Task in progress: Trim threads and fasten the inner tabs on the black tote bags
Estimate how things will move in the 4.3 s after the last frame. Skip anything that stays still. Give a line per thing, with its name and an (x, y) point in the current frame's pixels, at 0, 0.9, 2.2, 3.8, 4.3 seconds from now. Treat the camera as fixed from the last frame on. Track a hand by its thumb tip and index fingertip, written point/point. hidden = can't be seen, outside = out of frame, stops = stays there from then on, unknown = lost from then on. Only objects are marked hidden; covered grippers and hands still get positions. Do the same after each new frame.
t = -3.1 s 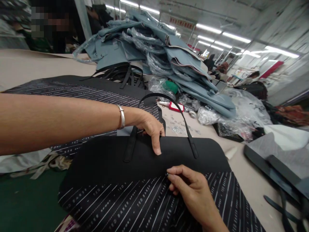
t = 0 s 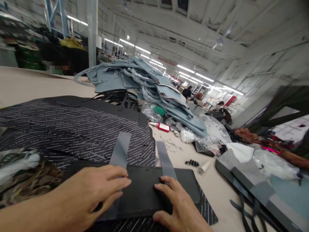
black striped tote bag panel: (142, 197) (143, 189) (140, 197) (142, 198) (137, 200)
white tapered hand tool: (205, 167) (205, 167) (205, 167) (209, 160) (166, 167)
left hand: (121, 183)/(136, 183) (142, 180)/(149, 176) (142, 181)/(147, 176) (142, 179)/(146, 177) (143, 180)/(145, 179)
right hand: (159, 218)/(155, 188) (178, 151)/(178, 154) (149, 167)/(146, 172) (207, 158)/(207, 156) (173, 143)/(173, 158)

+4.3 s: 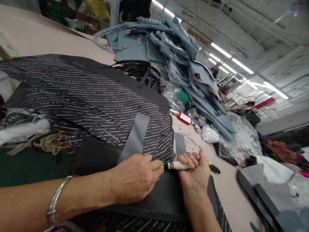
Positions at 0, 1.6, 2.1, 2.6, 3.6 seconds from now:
black striped tote bag panel: (150, 200) (151, 203) (148, 199) (146, 208) (145, 207)
white tapered hand tool: (183, 166) (193, 166) (174, 155) (166, 159) (157, 160)
left hand: (159, 179)/(160, 176) (156, 182)/(157, 177) (154, 182)/(154, 180) (154, 181)/(152, 182) (150, 187)/(148, 188)
right hand: (205, 145)/(199, 162) (184, 150)/(186, 168) (159, 144)/(166, 162) (152, 149)/(160, 168) (145, 153)/(155, 170)

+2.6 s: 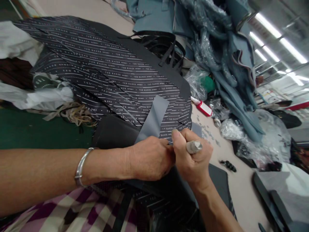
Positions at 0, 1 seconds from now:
white tapered hand tool: (192, 148) (181, 147)
left hand: (168, 165)/(166, 165) (163, 169)/(162, 171)
right hand: (175, 134)/(183, 156) (166, 137)/(176, 156)

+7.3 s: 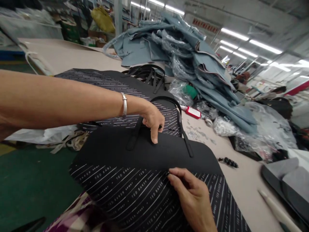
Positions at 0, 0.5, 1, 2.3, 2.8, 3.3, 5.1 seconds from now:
black striped tote bag panel: (157, 180) (150, 180) (156, 177) (156, 179) (159, 175) (159, 172) hidden
left hand: (157, 144)/(157, 134) (160, 151)/(162, 147) (167, 160)/(168, 153) unknown
right hand: (171, 175)/(168, 173) (167, 173)/(163, 174) (166, 169)/(168, 178) (199, 208)/(185, 194) (207, 176)/(198, 173) (197, 142)/(194, 144) (231, 156)/(229, 153)

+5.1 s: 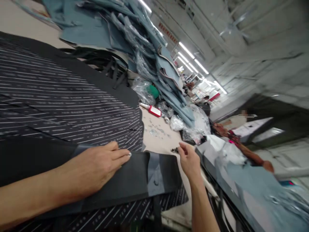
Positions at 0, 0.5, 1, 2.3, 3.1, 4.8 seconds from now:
white tapered hand tool: (210, 188) (208, 165) (147, 152) (126, 141) (95, 136) (275, 228)
right hand: (181, 148)/(180, 146) (216, 156)/(213, 155) (169, 134)/(166, 143) (128, 134)/(125, 147) (113, 127)/(115, 143) (274, 218)/(268, 224)

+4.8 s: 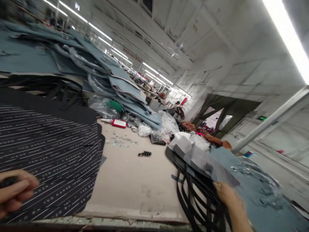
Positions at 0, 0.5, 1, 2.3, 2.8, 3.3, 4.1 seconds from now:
black striped tote bag panel: (203, 164) (175, 148) stops
black striped tote bag panel: (46, 155) (46, 155) (46, 155) (46, 155) (6, 152) (6, 205) outside
white tapered hand tool: (217, 186) (158, 165) (152, 169) stops
small strip of black studs: hidden (44, 199) (60, 201) hidden hidden hidden hidden
right hand: (217, 180)/(216, 186) (160, 170)/(157, 169) (47, 199)/(34, 194) unknown

